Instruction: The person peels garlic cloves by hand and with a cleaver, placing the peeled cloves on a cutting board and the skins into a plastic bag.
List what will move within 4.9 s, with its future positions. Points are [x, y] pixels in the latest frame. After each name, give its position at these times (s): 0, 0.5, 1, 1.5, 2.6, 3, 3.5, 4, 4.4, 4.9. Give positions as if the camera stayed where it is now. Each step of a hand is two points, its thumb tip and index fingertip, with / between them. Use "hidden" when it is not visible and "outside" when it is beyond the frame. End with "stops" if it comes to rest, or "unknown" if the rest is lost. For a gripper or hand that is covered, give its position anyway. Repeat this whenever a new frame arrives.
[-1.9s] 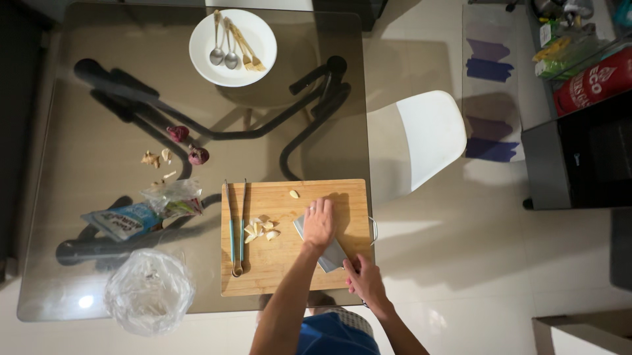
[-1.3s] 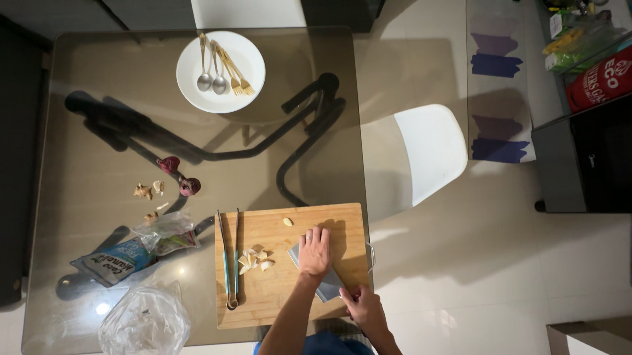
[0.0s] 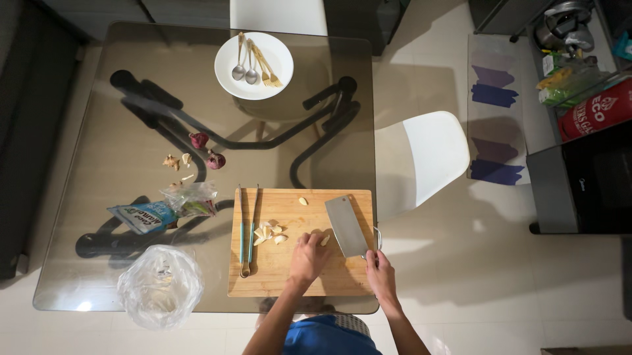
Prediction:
steel cleaver with black handle: [353, 240] [345, 237] [325, 241] stops
small garlic clove: [325, 240] [322, 233] [263, 239] [180, 276] [172, 264] [172, 265] [169, 267] [169, 265] [168, 264] [188, 259]
left hand: [328, 250]/[321, 237] [319, 238]/[319, 238] [266, 244]/[267, 240] [175, 280]/[173, 275] [162, 271]/[159, 268] [169, 265]/[173, 264] [169, 267]/[170, 267] [171, 271]/[170, 272] stops
right hand: [368, 252]/[367, 260] [358, 251]/[364, 253] [270, 246]/[268, 237] [186, 273]/[185, 269] [185, 261]/[183, 258] [172, 263]/[170, 259] [174, 265]/[171, 259] [178, 262]/[173, 254] [174, 262]/[169, 259] [190, 249]/[192, 248]

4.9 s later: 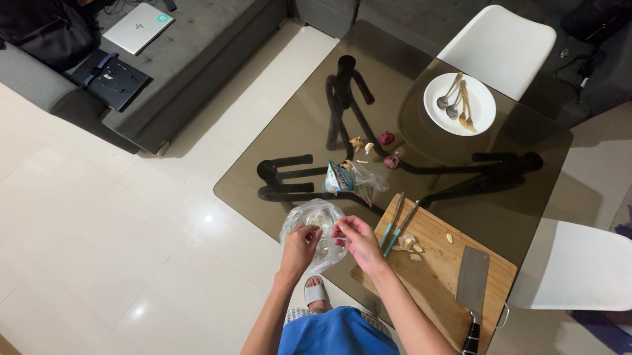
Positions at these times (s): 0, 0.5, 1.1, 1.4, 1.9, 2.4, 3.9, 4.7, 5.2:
steel cleaver with black handle: [472, 294] [472, 294] [472, 294] [472, 294] [472, 294] [472, 294] [463, 300] [449, 302] [453, 301]
small garlic clove: [336, 230] [332, 224] [332, 225] [333, 225] [430, 237] [449, 248] [447, 238] stops
left hand: [320, 232]/[317, 231] [327, 228]/[323, 223] [326, 228]/[325, 225] [317, 227]/[317, 225] [311, 230]/[311, 226] [325, 231]/[316, 221] [430, 278]/[425, 272] [459, 261]/[457, 258] [455, 267]/[452, 263]
right hand: [342, 223]/[340, 222] [342, 225]/[338, 224] [333, 227]/[331, 223] [336, 228]/[335, 224] [431, 240]/[432, 235] [443, 248]/[444, 243] [450, 323]/[464, 318] [448, 311]/[446, 316] [445, 310]/[445, 322]

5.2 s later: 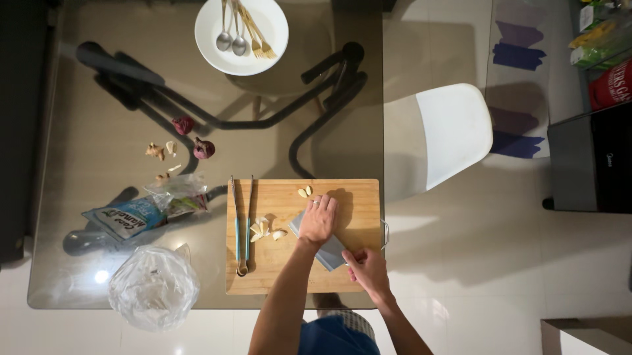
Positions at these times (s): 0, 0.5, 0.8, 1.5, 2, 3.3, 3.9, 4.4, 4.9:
steel cleaver with black handle: [332, 253] [333, 249] [335, 250] [349, 243] [341, 245] [325, 249] stops
plump garlic clove: hidden hidden hidden hidden [293, 239] [158, 270] [160, 263] [173, 258] [176, 264]
left hand: [336, 208]/[333, 205] [338, 206]/[336, 199] [329, 199]/[327, 199] [321, 235]/[318, 223] [303, 239]/[304, 236] [147, 280]/[149, 278] [140, 285]/[140, 284] [156, 282]/[147, 274] [153, 268]/[159, 266]
right hand: [344, 253]/[351, 262] [345, 249]/[352, 260] [348, 248]/[352, 257] [364, 244]/[369, 257] [350, 247]/[360, 237] [154, 272]/[155, 269] [159, 262]/[157, 258] [165, 262]/[161, 254] [170, 269]/[159, 263]

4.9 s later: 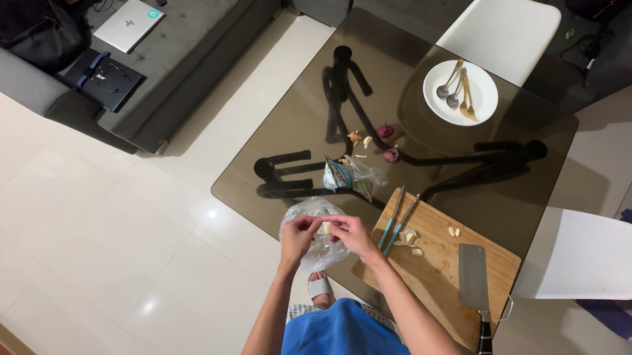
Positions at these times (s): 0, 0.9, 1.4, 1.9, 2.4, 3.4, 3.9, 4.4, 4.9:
steel cleaver with black handle: [475, 291] [475, 291] [475, 291] [475, 291] [475, 291] [475, 291] [475, 291] [475, 296] [485, 299]
plump garlic clove: [326, 228] [323, 225] [322, 223] [326, 223] [331, 226] [433, 234] [426, 233] stops
pale garlic clove: [417, 251] [417, 251] [417, 251] [417, 251] [417, 251] [417, 251] [422, 257] [426, 262] [427, 266]
left hand: [319, 221]/[317, 222] [318, 224]/[319, 226] [322, 226]/[319, 226] [322, 229]/[320, 228] [316, 229]/[312, 230] [393, 253]/[391, 244] [406, 256]/[404, 250] [425, 265]/[419, 259] [420, 255]/[419, 255]
right hand: [329, 229]/[321, 219] [329, 224]/[327, 210] [327, 226]/[330, 205] [329, 222]/[332, 207] [334, 224]/[336, 210] [437, 235]/[439, 223] [451, 275]/[464, 262] [470, 322]/[494, 307] [487, 313]/[504, 313]

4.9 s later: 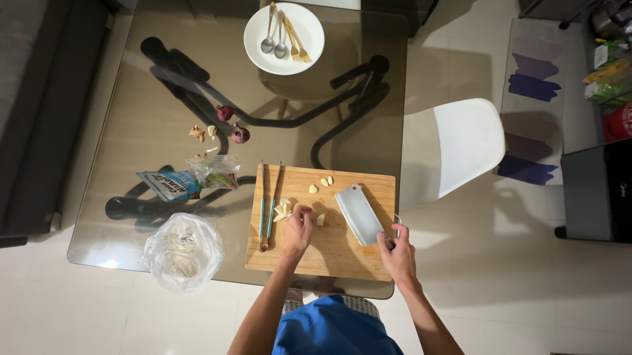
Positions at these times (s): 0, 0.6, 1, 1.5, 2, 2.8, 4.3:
steel cleaver with black handle: [365, 227] [346, 239] [342, 236] [348, 239] [344, 238] [341, 232] [350, 227]
left hand: [309, 213]/[311, 213] [347, 199]/[348, 192] [343, 200]/[343, 192] [343, 197]/[342, 190] [341, 200]/[338, 193] [341, 199]/[338, 188] [317, 222]/[315, 219]
right hand: [379, 236]/[394, 227] [357, 242]/[370, 234] [354, 243]/[367, 238] [357, 240]/[371, 235] [354, 242]/[370, 239] [352, 239]/[368, 238] [357, 235]/[366, 224]

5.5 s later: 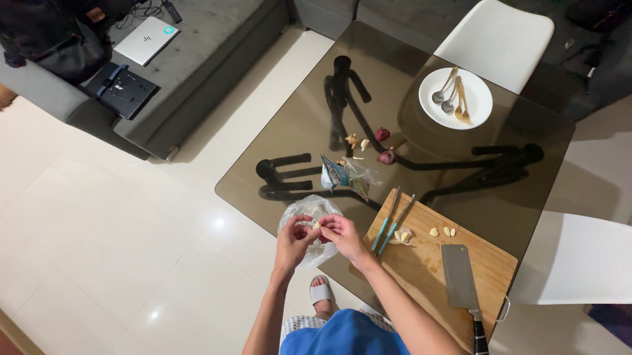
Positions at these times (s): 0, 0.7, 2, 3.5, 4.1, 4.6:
pale garlic clove: [317, 226] [317, 224] [318, 226] [330, 227] [352, 234] [430, 237]
right hand: [322, 229]/[319, 224] [324, 228]/[320, 222] [321, 226]/[319, 221] [333, 227]/[328, 223] [357, 233]/[353, 229] [433, 238]/[433, 233]

